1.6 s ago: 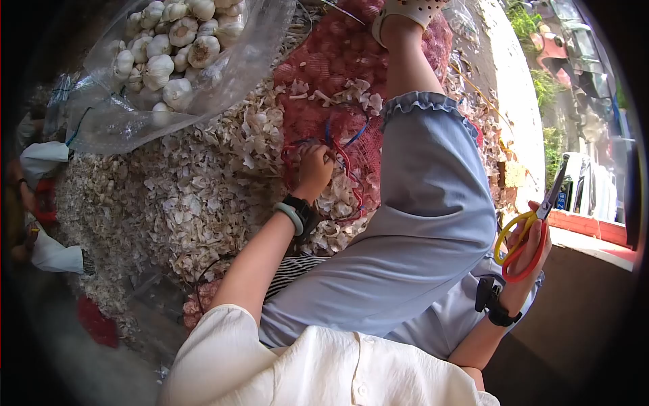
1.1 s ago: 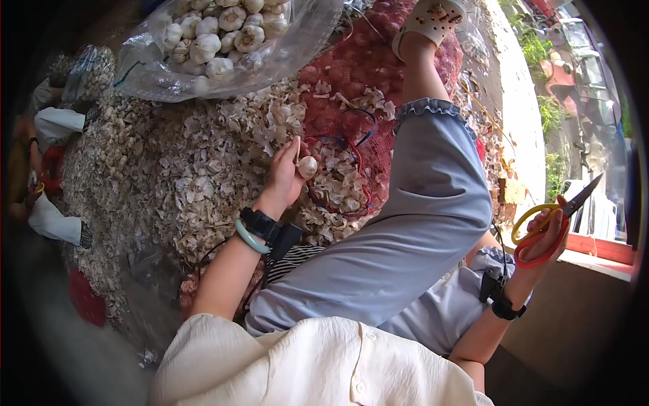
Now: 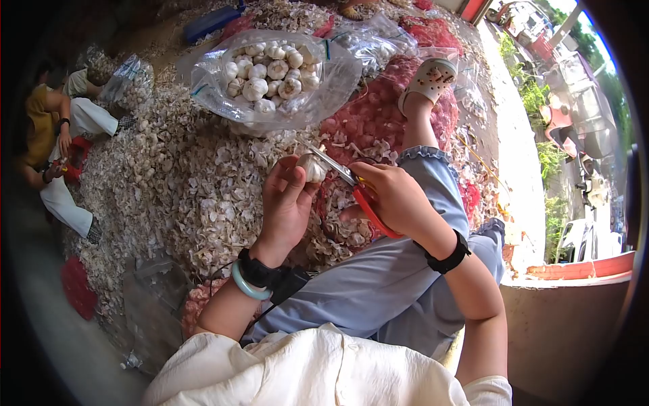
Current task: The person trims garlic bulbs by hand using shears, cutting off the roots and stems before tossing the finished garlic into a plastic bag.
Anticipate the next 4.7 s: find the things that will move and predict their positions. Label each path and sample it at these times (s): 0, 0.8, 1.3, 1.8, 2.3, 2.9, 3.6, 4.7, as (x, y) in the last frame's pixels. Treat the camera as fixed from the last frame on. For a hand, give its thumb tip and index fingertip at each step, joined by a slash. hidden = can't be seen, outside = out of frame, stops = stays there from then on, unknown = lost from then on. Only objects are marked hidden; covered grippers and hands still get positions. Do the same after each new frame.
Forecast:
red and yellow handled shears: (359, 189) (360, 172) (351, 176) (385, 157) (354, 173) (362, 165) (352, 181) (348, 184)
small white garlic bulb: (311, 168) (267, 155) (287, 160) (306, 160) (291, 148) (287, 149) (272, 155) (289, 166)
left hand: (293, 167)/(302, 154) (246, 147)/(271, 145) (258, 146)/(286, 148) (287, 147)/(295, 145) (281, 151)/(290, 137) (267, 149)/(289, 141) (249, 148)/(275, 148) (268, 145)/(286, 151)
right hand: (346, 213)/(354, 169) (343, 219)/(356, 151) (342, 217)/(351, 161) (348, 185)/(376, 127) (343, 210)/(351, 155) (344, 196)/(365, 164) (339, 224)/(351, 168) (338, 211)/(348, 169)

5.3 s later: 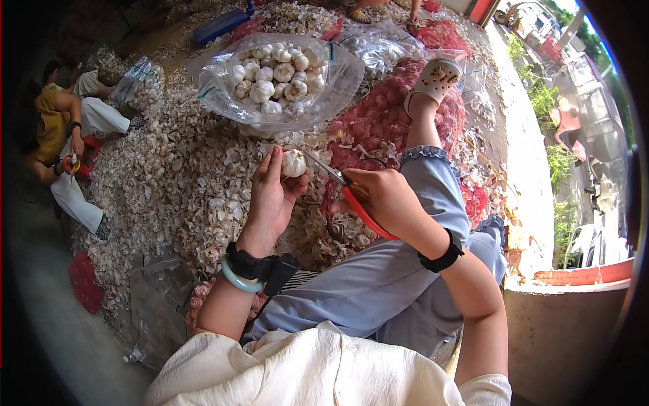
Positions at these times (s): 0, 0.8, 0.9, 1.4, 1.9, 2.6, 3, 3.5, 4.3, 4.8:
red and yellow handled shears: (345, 186) (353, 173) (353, 173) (353, 174) (356, 172) (369, 153) (370, 152) (369, 156) (368, 153) (372, 150)
small white garlic bulb: (293, 163) (280, 161) (278, 163) (280, 167) (280, 146) (297, 92) (297, 88) (288, 227) (306, 225) (297, 221)
left hand: (272, 146)/(288, 151) (273, 154)/(278, 144) (275, 156)/(278, 146) (287, 160)/(285, 153) (269, 120)/(288, 128) (297, 104)/(290, 100) (303, 98)/(291, 97) (298, 223)/(298, 225) (310, 214)/(313, 221) (295, 209)/(298, 209)
right hand: (334, 207)/(350, 182) (339, 197)/(356, 161) (339, 197)/(355, 159) (341, 197)/(355, 160) (342, 194)/(356, 159) (352, 172)/(369, 146) (356, 172)/(373, 144) (354, 173)/(369, 148) (359, 164)/(371, 144) (361, 163)/(373, 144)

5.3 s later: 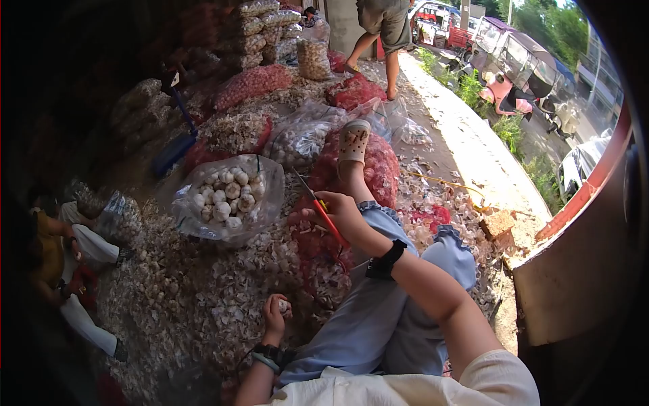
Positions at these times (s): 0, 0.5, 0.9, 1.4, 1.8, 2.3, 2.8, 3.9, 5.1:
red and yellow handled shears: (318, 205) (354, 180) (349, 186) (345, 188) (348, 191) stops
small white garlic bulb: (282, 306) (276, 306) (260, 306) (240, 296) (239, 291) (238, 297) (235, 298) (234, 294) (224, 288)
left hand: (280, 297)/(284, 299) (273, 296)/(277, 295) (254, 293)/(259, 296) (239, 291)/(238, 288) (229, 289)/(234, 281) (237, 290)/(236, 287) (243, 292)/(234, 288) (231, 283)/(233, 284) (214, 282)/(220, 279)
right hand: (305, 210)/(311, 202) (343, 169)/(340, 182) (343, 176)/(342, 190) (340, 178)/(337, 187) (340, 179)/(334, 187) stops

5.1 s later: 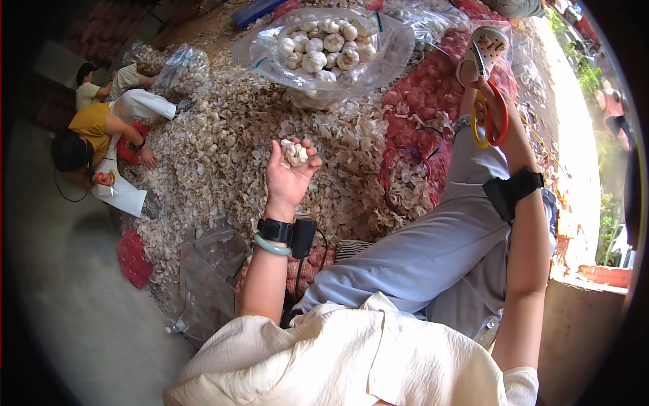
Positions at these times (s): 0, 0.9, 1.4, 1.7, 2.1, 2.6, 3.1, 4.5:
red and yellow handled shears: (486, 97) (484, 98) (485, 99) (485, 100) (483, 100) (486, 101) (490, 103) (574, 101)
small white garlic bulb: (295, 153) (313, 162) (322, 154) (312, 53) hidden hidden hidden hidden
left hand: (284, 142)/(294, 141) (261, 143)/(306, 132) (325, 150)/(329, 133) (306, 42)/(315, 42) (255, 71)/(315, 47) (303, 97)/(314, 123) (412, 152)/(406, 162) (395, 113)/(395, 112)
right hand: (484, 77)/(470, 86) (480, 78)/(469, 88) (477, 79)/(472, 91) (476, 79)/(474, 95) (471, 81)/(471, 95) (477, 83)/(473, 100) (481, 66)/(472, 85) (593, 122)/(581, 127)

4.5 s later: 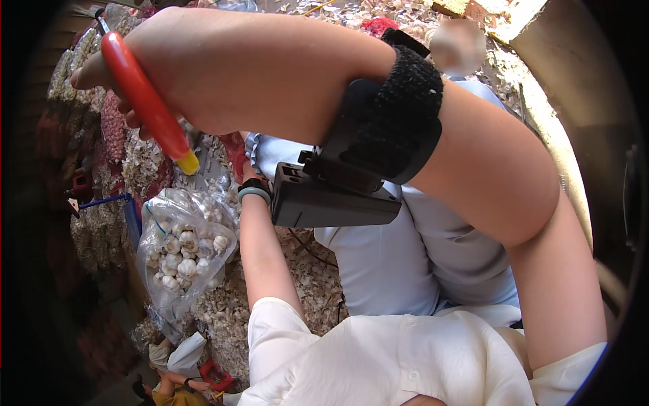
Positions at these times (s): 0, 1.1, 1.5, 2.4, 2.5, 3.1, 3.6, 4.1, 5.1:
red and yellow handled shears: (142, 93) (213, 291) (227, 315) (223, 306) (221, 307) (207, 290) (240, 310) (251, 309) (280, 319)
large white garlic bulb: hidden (269, 284) (246, 333) (236, 338) (232, 339) (225, 347) (232, 340) (242, 345) (274, 337)
left hand: (264, 163)/(263, 162) (244, 293)/(246, 270) (225, 342)/(219, 319) (223, 358)/(211, 338) (238, 356)/(211, 339) (236, 348)/(204, 338) (243, 341)/(206, 332) (257, 342)/(208, 332) (278, 343)/(263, 331)
right hand: outside/(229, 25) (221, 325)/(223, 281) (251, 329)/(220, 311) (223, 325)/(217, 304) (216, 330)/(212, 300) (243, 308)/(192, 291) (283, 319)/(225, 313) (265, 307)/(234, 311) (294, 323)/(264, 317)

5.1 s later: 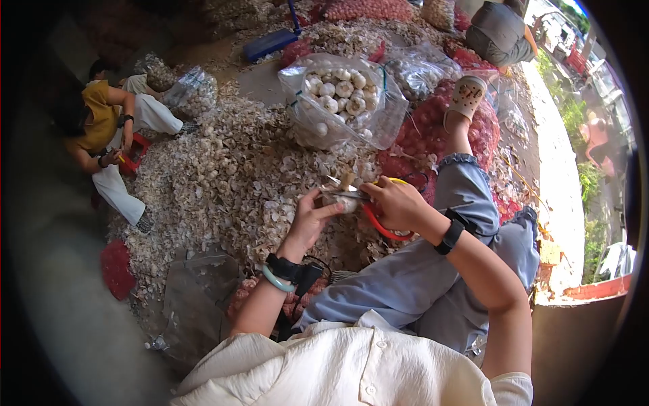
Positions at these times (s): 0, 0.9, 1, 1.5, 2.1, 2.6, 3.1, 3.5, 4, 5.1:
red and yellow handled shears: (371, 200) (367, 198) (367, 194) (373, 189) (369, 194) (370, 201) (369, 194) (372, 181) (362, 160) (361, 165)
large white garlic bulb: (342, 200) (333, 199) (330, 194) (320, 187) (323, 180) (321, 183) (314, 193) (317, 200) (339, 199) (343, 173)
left hand: (341, 205)/(338, 188) (334, 202)/(330, 188) (325, 199)/(324, 186) (307, 188)/(312, 179) (313, 181)/(315, 174) (312, 184)/(313, 173) (309, 179)/(309, 175) (304, 181)/(309, 181) (325, 176)/(331, 173) (329, 167)/(341, 167)
right hand: (371, 213)/(365, 186) (371, 207)/(370, 193) (369, 205)/(373, 189) (360, 215)/(372, 175) (366, 207)/(371, 183) (358, 209)/(371, 202) (369, 200)/(378, 196) (357, 188)/(372, 187) (351, 180)/(358, 153) (351, 193)/(356, 159)

